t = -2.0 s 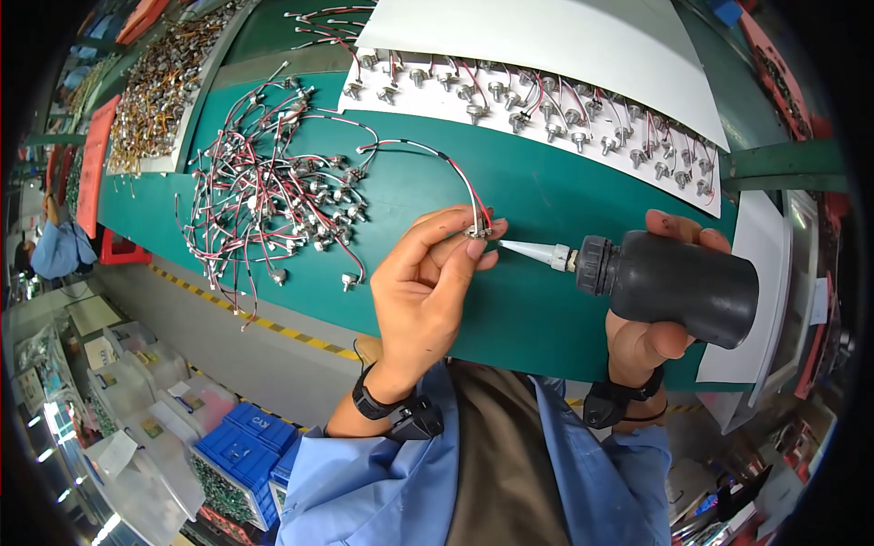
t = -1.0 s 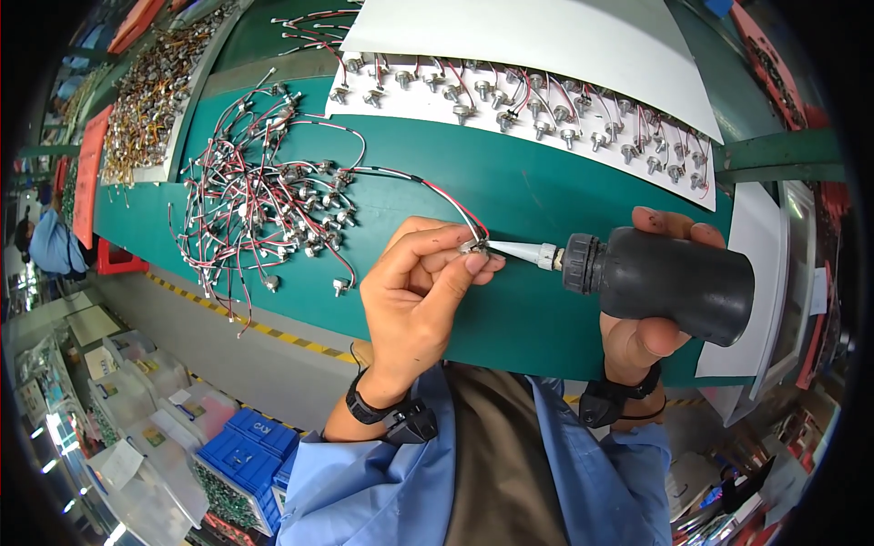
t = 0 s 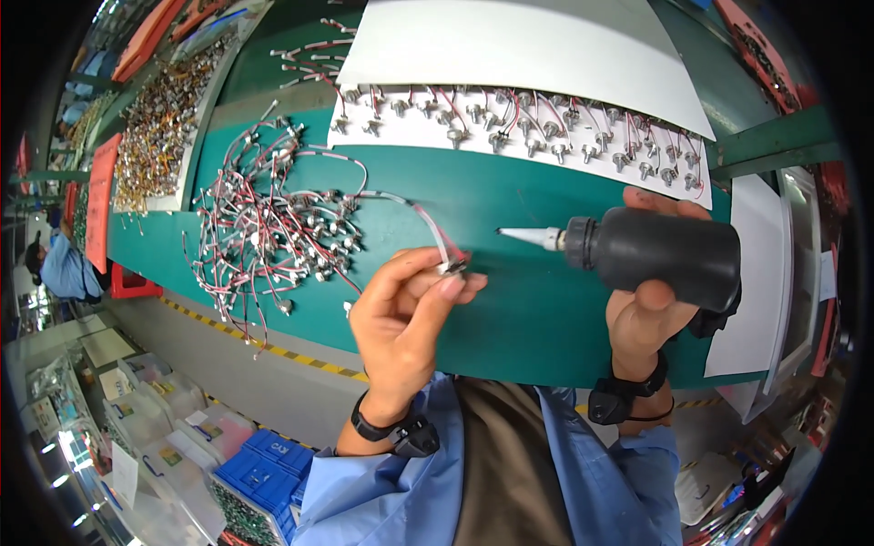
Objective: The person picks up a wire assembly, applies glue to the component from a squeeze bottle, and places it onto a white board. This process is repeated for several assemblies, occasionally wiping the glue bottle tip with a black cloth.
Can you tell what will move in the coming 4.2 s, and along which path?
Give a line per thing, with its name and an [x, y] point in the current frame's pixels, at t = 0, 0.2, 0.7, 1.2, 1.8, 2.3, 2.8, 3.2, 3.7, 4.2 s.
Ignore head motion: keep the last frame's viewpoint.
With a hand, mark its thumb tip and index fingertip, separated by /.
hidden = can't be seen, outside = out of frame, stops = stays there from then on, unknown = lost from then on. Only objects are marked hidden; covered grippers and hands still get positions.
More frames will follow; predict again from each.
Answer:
black glue squeeze bottle: [649, 253] [706, 224] [731, 217] [735, 219] [646, 203] [653, 225] [650, 257] [627, 267] stops
potentiometer with red and white wires: [452, 263] [287, 216] outside outside stops
potentiometer with red and white wires: hidden hidden hidden hidden [341, 209] [325, 242] [440, 252] [445, 254] [454, 264] [456, 264]
left hand: [450, 287]/[443, 258] [286, 233]/[274, 198] outside outside [363, 209]/[349, 200] [361, 251]/[358, 238] [458, 262]/[450, 226] [454, 267]/[453, 247] [463, 276]/[459, 252] [462, 277]/[458, 253]
right hand: [664, 323]/[687, 192] [731, 254]/[725, 186] [757, 242]/[752, 204] [762, 233]/[750, 203] [682, 204]/[664, 165] [695, 244]/[675, 173] [683, 310]/[673, 192] [650, 340]/[656, 203] [641, 381]/[655, 211] [641, 366]/[662, 210]

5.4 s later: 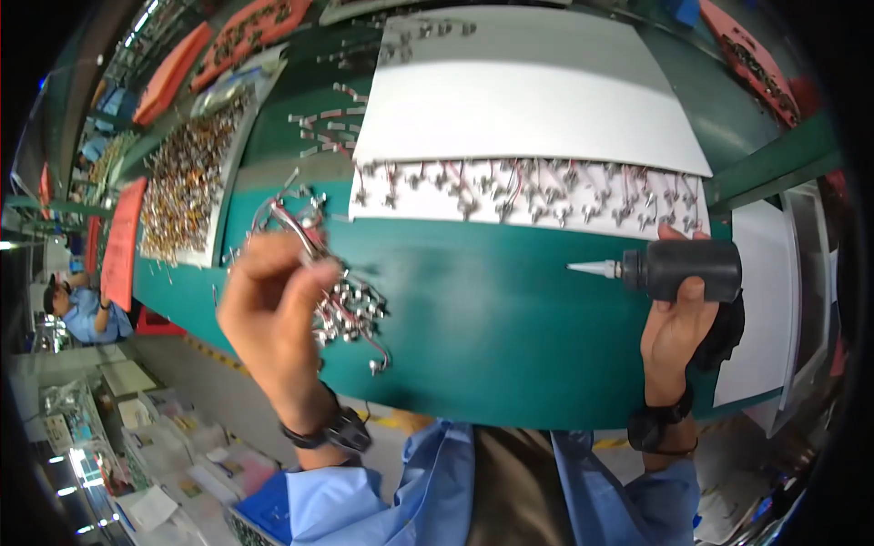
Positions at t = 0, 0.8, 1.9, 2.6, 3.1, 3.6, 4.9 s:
black glue squeeze bottle: [680, 270] [708, 267] [626, 233] [645, 240] [629, 287] [602, 328] [591, 327]
potentiometer with red and white wires: [320, 255] [482, 24] stops
potentiometer with red and white wires: hidden hidden hidden [304, 312] [429, 321] [458, 327] [457, 332]
left hand: [339, 261]/[319, 244] [484, 33]/[471, 23] [316, 261]/[313, 255] [317, 321]/[291, 302] [434, 330]/[428, 311] [458, 337]/[450, 324] [454, 341]/[448, 325]
right hand: [701, 294]/[695, 235] [730, 283]/[721, 245] [660, 227]/[633, 202] [677, 237]/[649, 202] [665, 315]/[643, 230] [623, 392]/[632, 263] [603, 401]/[623, 267]

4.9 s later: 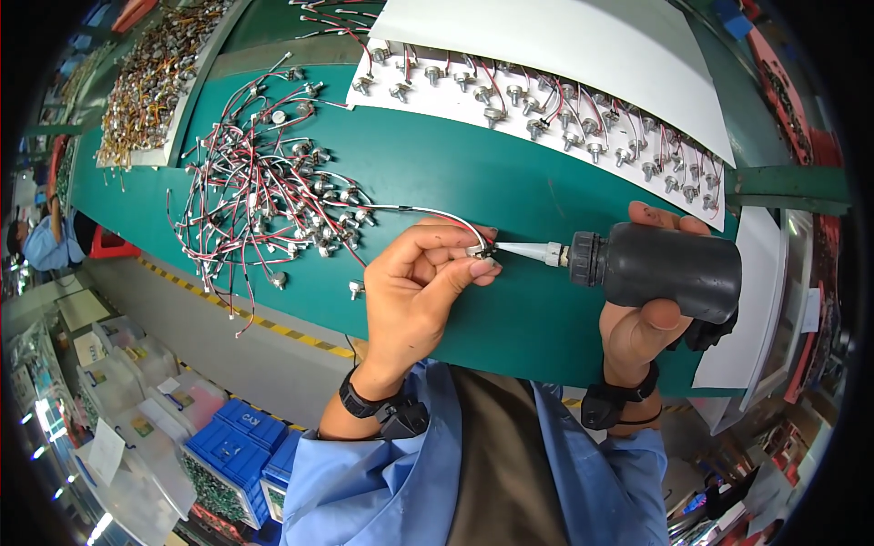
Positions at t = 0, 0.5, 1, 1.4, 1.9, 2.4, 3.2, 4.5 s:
black glue squeeze bottle: [655, 269] [717, 233] [727, 234] [729, 230] [749, 226] [697, 198] [699, 194] [654, 271]
potentiometer with red and white wires: [482, 251] [312, 189] outside outside outside stops
potentiometer with red and white wires: [356, 288] [356, 288] hidden hidden hidden [352, 293] [73, 207] [469, 244]
left hand: [474, 262]/[470, 242] [307, 221]/[282, 180] outside outside [571, 9]/outside [358, 285]/[343, 272] [147, 180]/[128, 130] [460, 257]/[462, 233]
right hand: [668, 353]/[688, 215] [748, 257]/[729, 202] [755, 259]/[739, 218] [757, 246]/[739, 220] [775, 239]/[750, 203] [746, 214]/[706, 155] [735, 203]/[698, 164] [665, 344]/[687, 203]

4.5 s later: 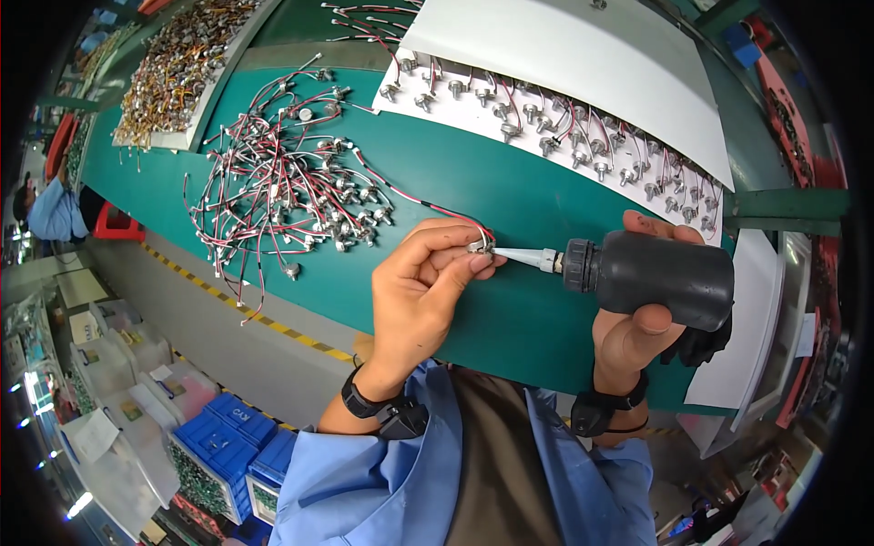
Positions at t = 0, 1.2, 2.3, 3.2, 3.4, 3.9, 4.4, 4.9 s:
black glue squeeze bottle: [649, 276] [648, 274] [734, 242] [735, 255] [734, 256] [750, 257] [707, 211] [699, 213]
potentiometer with red and white wires: [482, 246] [479, 248] [366, 8] outside outside [618, 7] stops
left hand: [472, 258]/[476, 237] [472, 261]/[476, 239] [344, 33]/[340, 4] [611, 8]/[602, 3] [610, 4]/outside [398, 50]/[390, 47] [321, 141]/[307, 130] [320, 75]/[313, 69]
right hand: [658, 339]/[681, 217] [653, 362]/[685, 221] [758, 252]/[744, 216] [752, 266]/[740, 244] [751, 268]/[741, 246] [770, 267]/[756, 237] [745, 214]/[719, 181] [728, 214]/[705, 189]

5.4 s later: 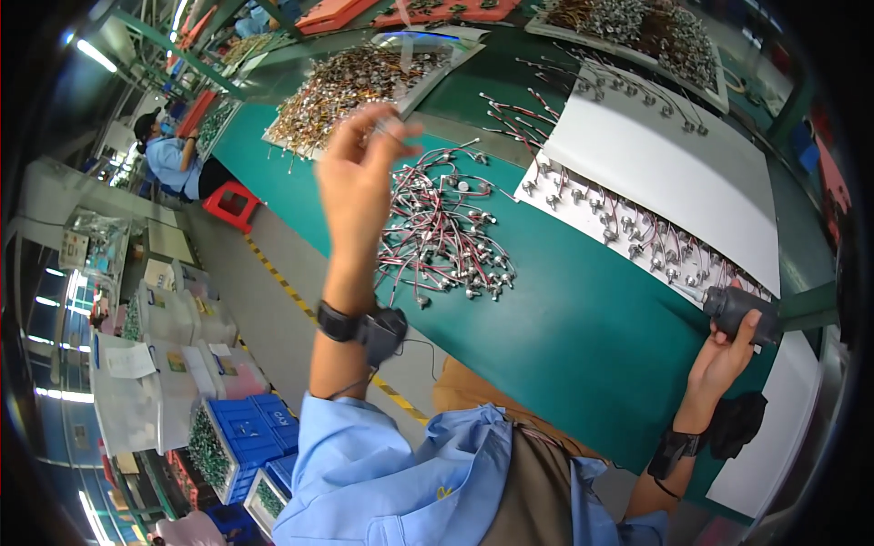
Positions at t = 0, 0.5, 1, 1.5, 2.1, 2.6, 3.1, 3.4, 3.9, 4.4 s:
black glue squeeze bottle: [739, 314] [739, 316] [735, 322] [703, 354] [684, 363] [684, 360] [687, 360] [687, 353] [748, 337] [759, 356]
potentiometer with red and white wires: [392, 126] [517, 285] [559, 302] [579, 313] [584, 324] [585, 322] [584, 325] [583, 324] [580, 222] [735, 130]
left hand: [395, 125]/[394, 110] [513, 291]/[518, 275] [547, 308]/[553, 299] [568, 323]/[573, 306] [576, 333]/[579, 316] [574, 333]/[583, 317] [573, 332]/[579, 317] [573, 331]/[580, 317] [540, 234]/[542, 206] [714, 126]/[712, 125]
right hand: [760, 315]/[748, 294] [759, 317]/[748, 296] [755, 328]/[746, 299] [713, 383]/[730, 315] [673, 417]/[716, 329] [670, 418]/[717, 327] [677, 413]/[720, 329] [681, 396]/[716, 321] [764, 353]/[763, 317] [770, 368]/[768, 343]

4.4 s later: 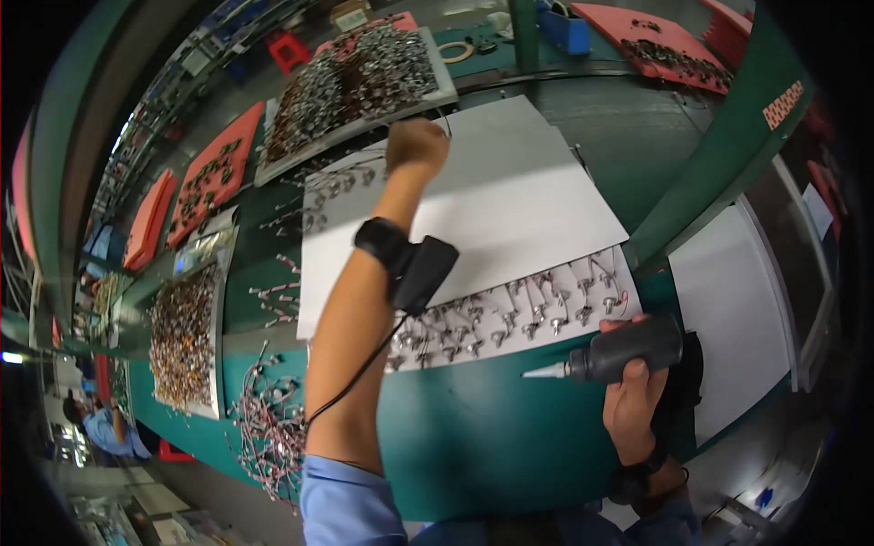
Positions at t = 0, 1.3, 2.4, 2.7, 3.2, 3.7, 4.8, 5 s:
black glue squeeze bottle: [625, 352] [541, 371] [543, 355] [536, 385] [483, 483] stops
potentiometer with red and white wires: [448, 132] [454, 183] stops
potentiometer with red and white wires: hidden hidden [165, 488] [317, 474] [399, 471] [407, 468] stops
left hand: [438, 141]/[437, 139] [333, 456]/[323, 452] [179, 489]/[167, 477] [320, 481]/[308, 466] [398, 477]/[391, 469] [407, 475]/[400, 466] stops
right hand: [644, 364]/[636, 316] [572, 370]/[542, 336] [568, 343]/[547, 324] [562, 386]/[540, 345] [500, 537]/[497, 434] [491, 535]/[497, 435] [492, 534]/[505, 431] [491, 528]/[501, 427]

